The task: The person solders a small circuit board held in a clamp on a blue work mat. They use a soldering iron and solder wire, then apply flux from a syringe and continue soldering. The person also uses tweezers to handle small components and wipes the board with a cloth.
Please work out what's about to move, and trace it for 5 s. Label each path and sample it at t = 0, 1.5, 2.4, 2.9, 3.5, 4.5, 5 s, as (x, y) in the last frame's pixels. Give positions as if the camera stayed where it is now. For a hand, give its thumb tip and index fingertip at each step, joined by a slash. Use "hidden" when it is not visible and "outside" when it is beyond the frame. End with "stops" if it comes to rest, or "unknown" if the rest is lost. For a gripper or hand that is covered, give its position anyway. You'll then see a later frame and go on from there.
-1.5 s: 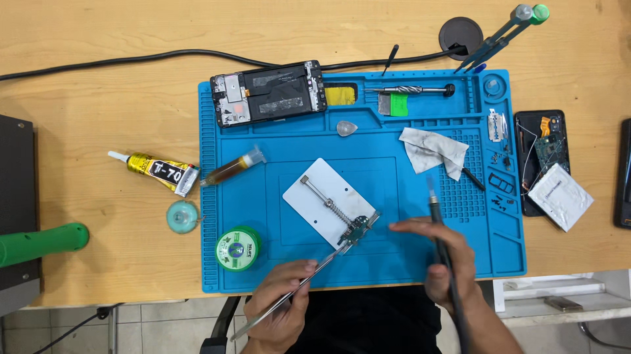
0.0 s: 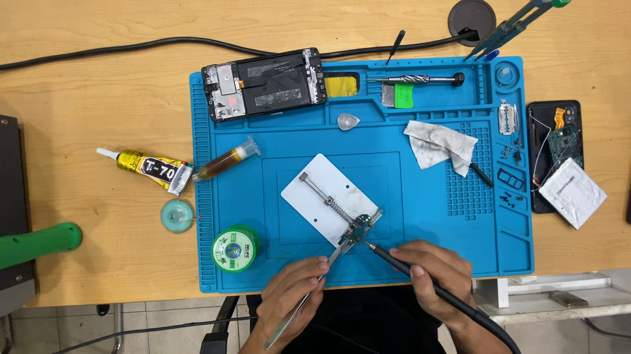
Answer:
black soldering iron: (419, 275) (417, 276) (388, 230) (415, 235) (427, 232) (438, 264) (434, 262)
metal tweezers: (304, 298) (304, 297) (167, 219) (155, 238) stops
white clamp holder with circuit board: (330, 203) (330, 203) (329, 202) (346, 202) (347, 204) (366, 213) (365, 212)
green solder wire spool: (236, 249) (236, 249) (236, 249) (283, 264) hidden (344, 204) (344, 205)
left hand: (327, 283)/(318, 279) (327, 280)/(318, 278) (192, 248)/(177, 233) (313, 262)/(306, 257) (309, 187)/(306, 179) (357, 212)/(355, 213) (357, 213)/(356, 213)
right hand: (414, 264)/(394, 256) (413, 263)/(393, 256) (341, 257)/(369, 220) (366, 269)/(394, 260) (402, 223)/(410, 231) (419, 255)/(416, 245) (414, 251)/(411, 243)

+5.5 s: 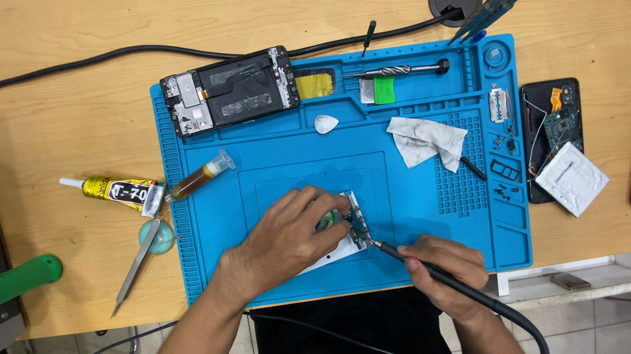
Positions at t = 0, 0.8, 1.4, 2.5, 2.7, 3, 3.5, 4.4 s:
black soldering iron: (426, 269) (426, 270) (426, 268) (427, 268) (427, 268) (427, 268) (427, 267) (456, 246)
white clamp holder with circuit board: (338, 244) (338, 244) (338, 244) (338, 244) (338, 244) (338, 244) (338, 244) (327, 234)
green solder wire spool: (328, 220) (315, 216) (308, 213) (306, 213) (306, 213) (305, 212) (304, 212) (246, 195)
left hand: (344, 226)/(343, 226) (338, 219)/(339, 216) (333, 215)/(330, 214) (330, 216)/(328, 214) (330, 217)/(328, 215) (329, 215)/(327, 214) (327, 214)/(326, 214) (306, 233)/(312, 229)
right hand: (406, 259)/(402, 249) (406, 259)/(401, 250) (406, 257)/(400, 248) (410, 256)/(403, 248) (410, 256)/(402, 249) (408, 256)/(401, 249) (409, 255)/(401, 249) (468, 254)/(455, 238)

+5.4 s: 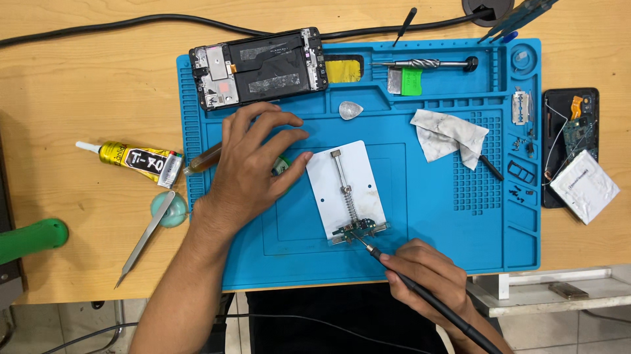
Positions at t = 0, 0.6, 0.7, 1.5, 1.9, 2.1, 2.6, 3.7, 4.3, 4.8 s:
black soldering iron: (410, 283) (410, 281) (410, 281) (410, 279) (409, 278) (409, 277) (417, 276) (414, 269) stops
right hand: (384, 272)/(381, 258) (386, 270)/(382, 256) (386, 269)/(382, 258) (388, 270)/(385, 259) (387, 269)/(383, 258) (388, 270)/(384, 257) (398, 260)/(392, 251) (399, 251)/(391, 249) stops

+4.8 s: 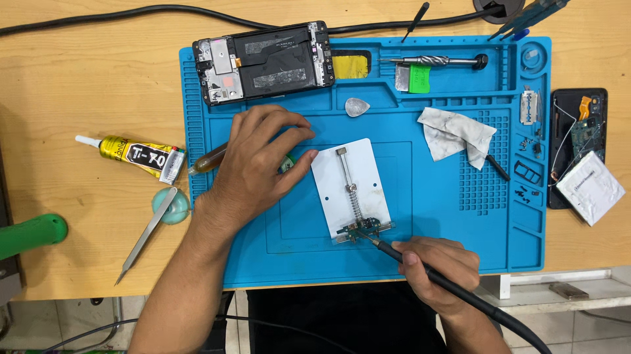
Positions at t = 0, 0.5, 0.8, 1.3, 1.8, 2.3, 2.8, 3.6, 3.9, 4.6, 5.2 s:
black soldering iron: (419, 268) (419, 269) (420, 269) (419, 269) (418, 268) (419, 268) (419, 269) (420, 268) (443, 267) (467, 253) (466, 250)
metal tweezers: (146, 234) (146, 234) (146, 234) (146, 234) (146, 234) (146, 234) (146, 234) (146, 234) (146, 234) (161, 207) (142, 214)
round teal desoldering wick spool: (171, 205) (171, 205) (171, 205) (171, 205) (171, 205) (171, 205) (171, 205) (171, 205) (171, 205) (171, 205) (147, 180)
left hand: (316, 150)/(311, 136) (316, 151)/(311, 137) (316, 151)/(311, 137) (314, 151)/(311, 137) (316, 151)/(311, 137) (316, 151)/(311, 137) (316, 151)/(311, 137) (315, 151)/(312, 137) (317, 156)/(312, 138) (183, 199)/(176, 198) (162, 204)/(152, 173)
right hand: (406, 249)/(397, 249) (406, 248)/(396, 250) (405, 249)/(396, 249) (405, 250)/(396, 248) (404, 248)/(395, 248) (406, 249)/(397, 251) (405, 248)/(398, 251) (406, 248)/(397, 249) (437, 251)/(422, 241) (470, 259)/(464, 230) (470, 254)/(464, 226)

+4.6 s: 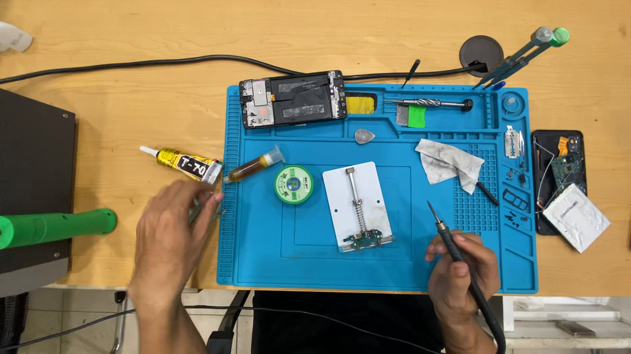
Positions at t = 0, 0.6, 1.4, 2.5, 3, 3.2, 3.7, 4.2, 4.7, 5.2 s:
black soldering iron: (458, 261) (458, 259) (401, 254) (430, 285) (417, 281) stops
metal tweezers: (200, 203) (183, 209) (162, 217) stops
round teal desoldering wick spool: (197, 209) (187, 186) (330, 262) (346, 259) stops
left hand: (219, 197)/(213, 197) (198, 203)/(195, 177) (342, 275)/(339, 239) (351, 268)/(353, 255) (352, 261)/(354, 253) stops
right hand: (460, 265)/(456, 241) (460, 261)/(456, 238) (360, 272)/(381, 269) (416, 274)/(408, 262) (399, 269)/(391, 260) (400, 267)/(393, 258) (402, 263)/(392, 255) (408, 260)/(397, 256) (403, 262)/(392, 255) (402, 261)/(391, 254)

